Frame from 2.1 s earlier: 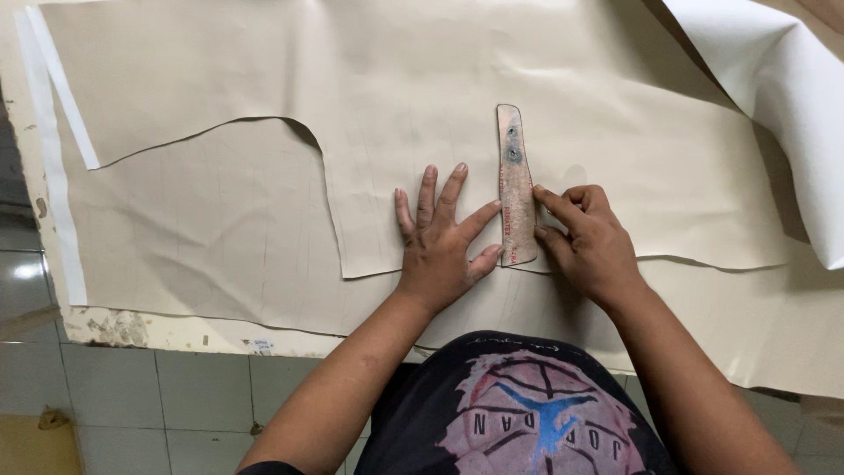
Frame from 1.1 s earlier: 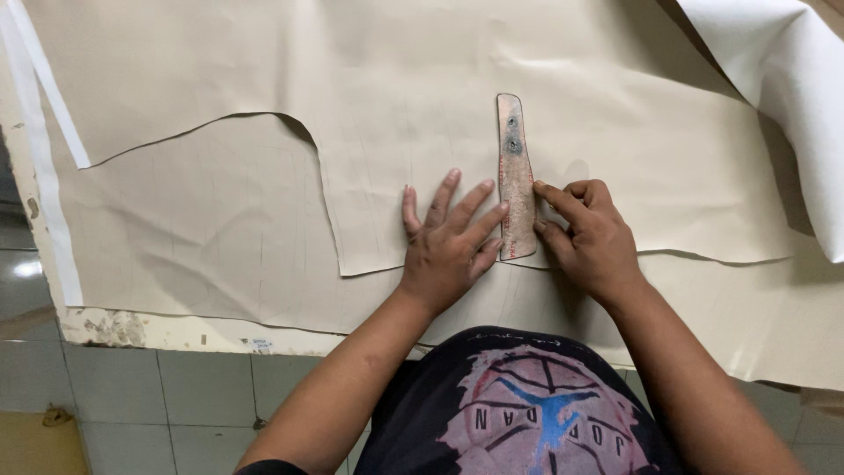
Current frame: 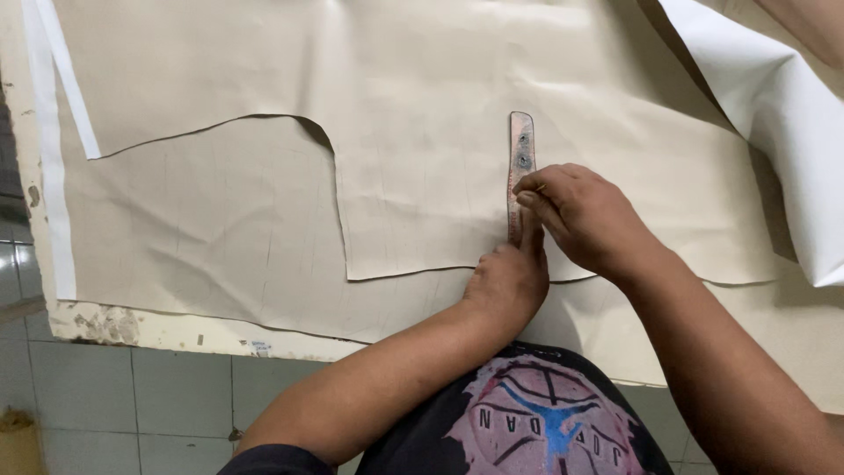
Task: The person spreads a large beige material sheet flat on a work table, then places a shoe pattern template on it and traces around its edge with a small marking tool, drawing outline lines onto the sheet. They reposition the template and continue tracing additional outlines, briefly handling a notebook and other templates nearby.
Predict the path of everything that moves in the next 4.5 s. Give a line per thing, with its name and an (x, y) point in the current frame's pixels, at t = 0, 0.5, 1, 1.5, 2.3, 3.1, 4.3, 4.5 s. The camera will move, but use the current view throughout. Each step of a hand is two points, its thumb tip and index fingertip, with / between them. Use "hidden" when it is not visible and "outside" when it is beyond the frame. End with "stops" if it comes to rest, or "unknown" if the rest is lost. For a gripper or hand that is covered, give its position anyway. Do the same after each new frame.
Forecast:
thin yellow marking tool: hidden hidden (518, 148) (527, 116) (551, 253) (527, 281) (561, 174) (551, 171)
left hand: (535, 265)/(520, 212) (523, 262)/(529, 232) (497, 262)/(525, 186) (505, 237)/(527, 170) (501, 238)/(520, 187) (507, 235)/(524, 193) (515, 208)/(513, 199) (515, 210)/(513, 200)
right hand: (522, 197)/(522, 185) (521, 167)/(522, 160) (524, 135)/(528, 133) (532, 113)/(533, 113) (561, 273)/(559, 262) (533, 297)/(533, 284) (546, 168)/(548, 160) (538, 167)/(542, 163)

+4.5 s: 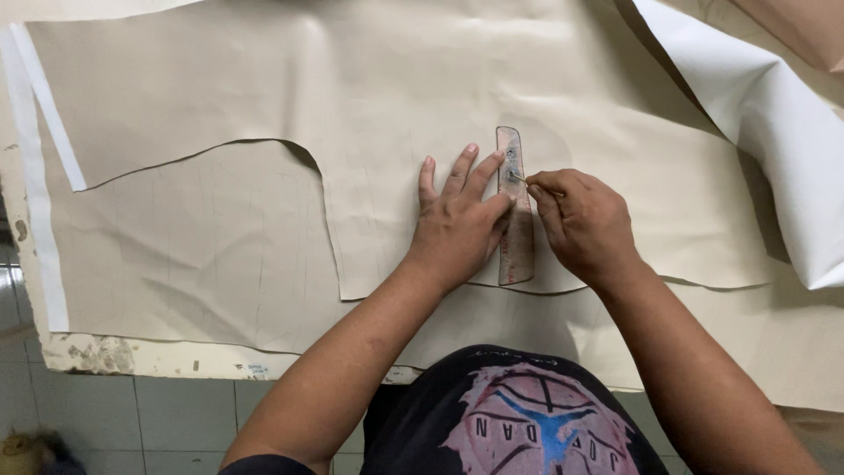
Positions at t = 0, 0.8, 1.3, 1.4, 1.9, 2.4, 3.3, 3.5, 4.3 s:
tapered pinkish shoe pattern template: (517, 206) (516, 208) (575, 265) (568, 230) (553, 205) stops
thin yellow marking tool: (539, 183) (571, 222) (580, 229) (582, 230) (592, 237) hidden hidden hidden (585, 233)
left hand: (507, 220)/(504, 210) (520, 254)/(497, 214) (551, 275)/(575, 258) (519, 238)/(548, 203) (525, 271)/(531, 210) (536, 278)/(537, 204) (540, 281)/(540, 238) (540, 279)/(539, 237) (547, 273)/(552, 229)
right hand: (526, 180)/(530, 175) (564, 223)/(545, 221) (595, 272)/(576, 274) (586, 263)/(580, 257) (552, 229)/(566, 231) (569, 246)/(573, 215) (567, 254)/(572, 215) (568, 253)/(571, 213) (578, 235)/(575, 205)

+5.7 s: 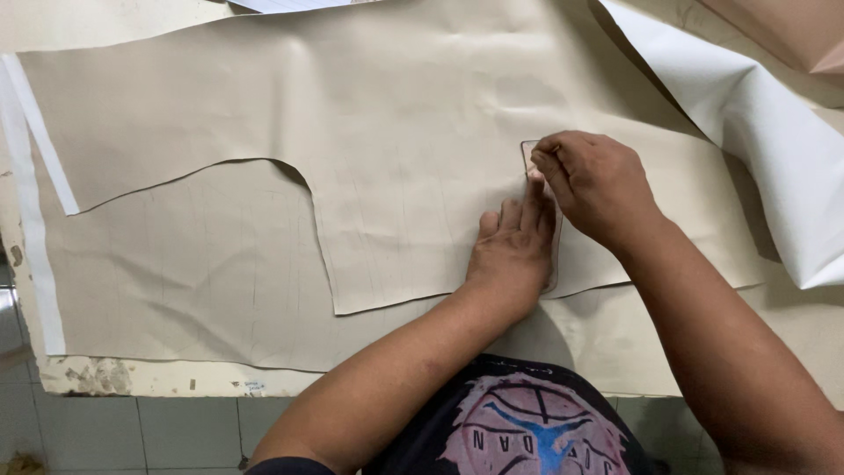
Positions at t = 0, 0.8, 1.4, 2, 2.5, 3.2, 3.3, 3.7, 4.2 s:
thin yellow marking tool: hidden (566, 137) (576, 214) (569, 291) (563, 302) (542, 241) (544, 259) (572, 270) (573, 280)
left hand: (529, 255)/(543, 190) (536, 259)/(547, 194) (532, 269)/(539, 206) (539, 280)/(541, 197) (541, 278)/(542, 197) (532, 210)/(538, 208) (533, 213)/(537, 208) (536, 244)/(537, 208) (536, 244)/(539, 208)
right hand: (535, 156)/(543, 152) (566, 140)/(572, 136) (578, 215)/(585, 211) (577, 305)/(579, 297) (565, 316)/(569, 309) (550, 263)/(552, 253) (549, 274)/(551, 265) (577, 279)/(574, 269) (576, 280)/(578, 276)

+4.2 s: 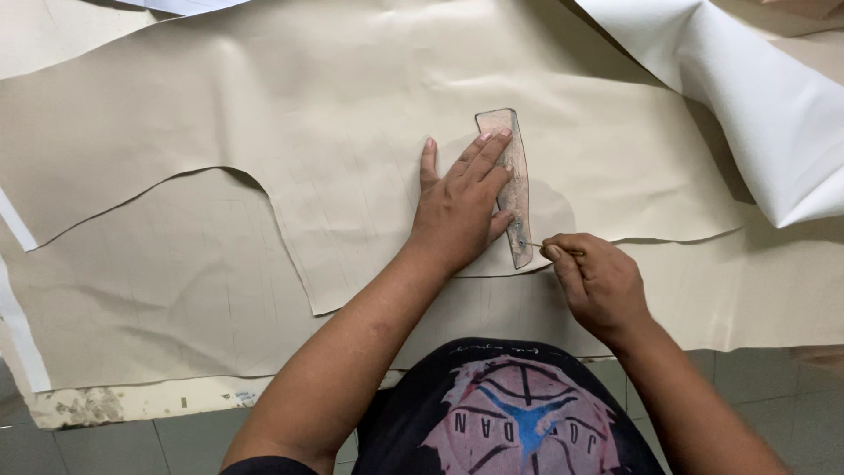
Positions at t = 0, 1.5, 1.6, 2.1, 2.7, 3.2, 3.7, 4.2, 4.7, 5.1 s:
tapered pinkish shoe pattern template: (513, 186) (381, 236) (381, 236) (381, 236) (361, 217) (289, 228) (278, 220) (278, 215) (238, 227) (245, 224)
thin yellow marking tool: (547, 248) (553, 139) (552, 188) (528, 275) (473, 148) (451, 129) (451, 271) (446, 281) (373, 138) (365, 143)
left hand: (508, 217)/(506, 180) (352, 279)/(302, 246) (353, 279)/(302, 247) (368, 271)/(316, 241) (381, 274)/(330, 245) (314, 278)/(278, 269) (305, 277)/(275, 262) (304, 274)/(275, 260) (278, 279)/(253, 270) (286, 279)/(260, 273)
right hand: (550, 248)/(552, 244) (526, 143)/(532, 138) (522, 190)/(529, 190) (505, 278)/(509, 270) (447, 148)/(448, 140) (425, 127)/(431, 123) (430, 278)/(432, 268) (430, 287)/(432, 279) (344, 143)/(343, 131) (336, 143)/(339, 139)

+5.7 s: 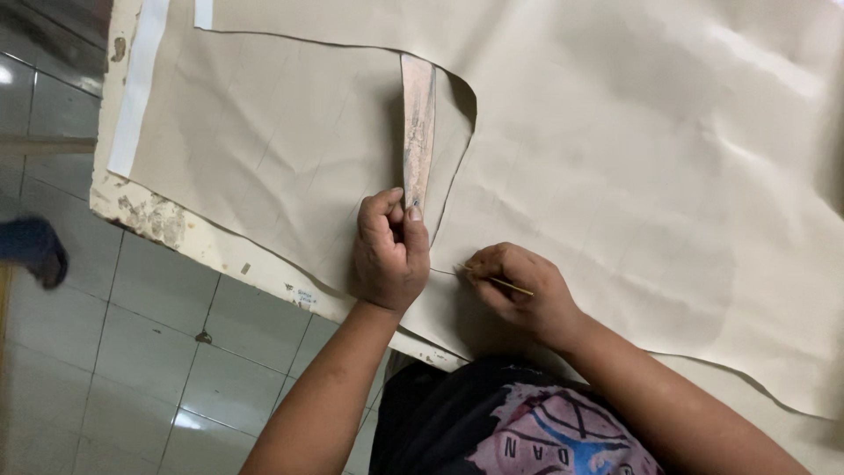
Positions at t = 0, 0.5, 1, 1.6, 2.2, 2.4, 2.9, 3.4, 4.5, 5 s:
tapered pinkish shoe pattern template: (418, 133) (417, 131) (415, 127) (606, 291) (593, 276) (597, 275) (608, 286) (659, 333) stops
thin yellow marking tool: (498, 281) (493, 281) (654, 364) (736, 473) outside outside hidden hidden hidden hidden
beige sheet with curved cutout and white backing: (633, 158) (633, 158) (633, 158) (633, 158) (633, 158) (633, 158) (633, 158) (633, 158) (745, 237) (706, 206)
long beige sheet with white end strips: (303, 158) (303, 158) (303, 158) (303, 158) (636, 343) (641, 344) (639, 350) (561, 291) (612, 338) (651, 364)
left hand: (417, 201)/(398, 179) (419, 197)/(399, 172) (411, 196)/(397, 161) (547, 313)/(543, 285) (554, 312)/(547, 283) (561, 312)/(551, 280) (576, 322)/(559, 294) outside outside outside
right hand: (473, 281)/(477, 271) (473, 285)/(476, 276) (682, 341)/(670, 313) outside outside outside outside outside outside outside

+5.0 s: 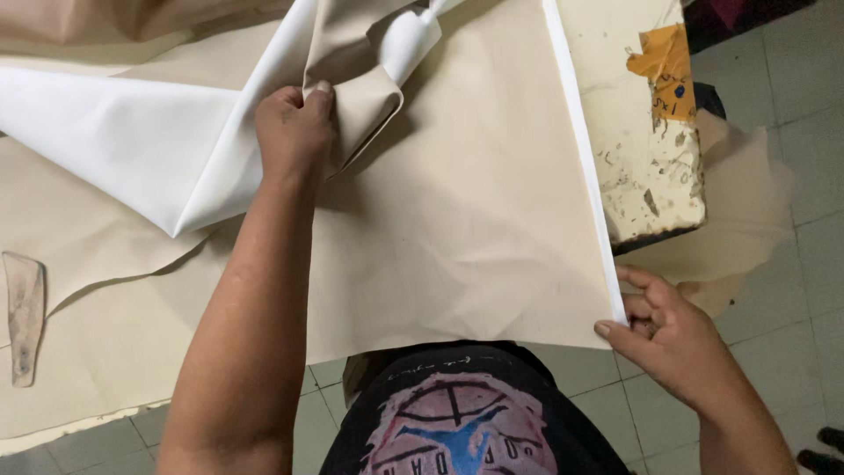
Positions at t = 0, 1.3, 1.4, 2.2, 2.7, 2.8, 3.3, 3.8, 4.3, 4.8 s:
tapered pinkish shoe pattern template: (24, 315) (24, 315) (24, 315) (24, 315) (24, 315) (24, 315) outside outside stops
beige sheet with curved cutout and white backing: (158, 158) (94, 187) (84, 181) (30, 156) (30, 156) (30, 156) (30, 156) (30, 156) (34, 171) (22, 207)
long beige sheet with white end strips: (343, 270) (222, 304) (213, 281) stops
left hand: (329, 68)/(335, 98) (320, 132)/(322, 122) (356, 157)/(350, 145) (210, 394)/(208, 377) outside outside outside outside outside outside
right hand: (596, 321)/(615, 277) (587, 240)/(602, 208) (569, 225)/(581, 197) (335, 253)/(327, 240) (89, 272)/(93, 226) (68, 262)/(66, 198) outside outside outside outside

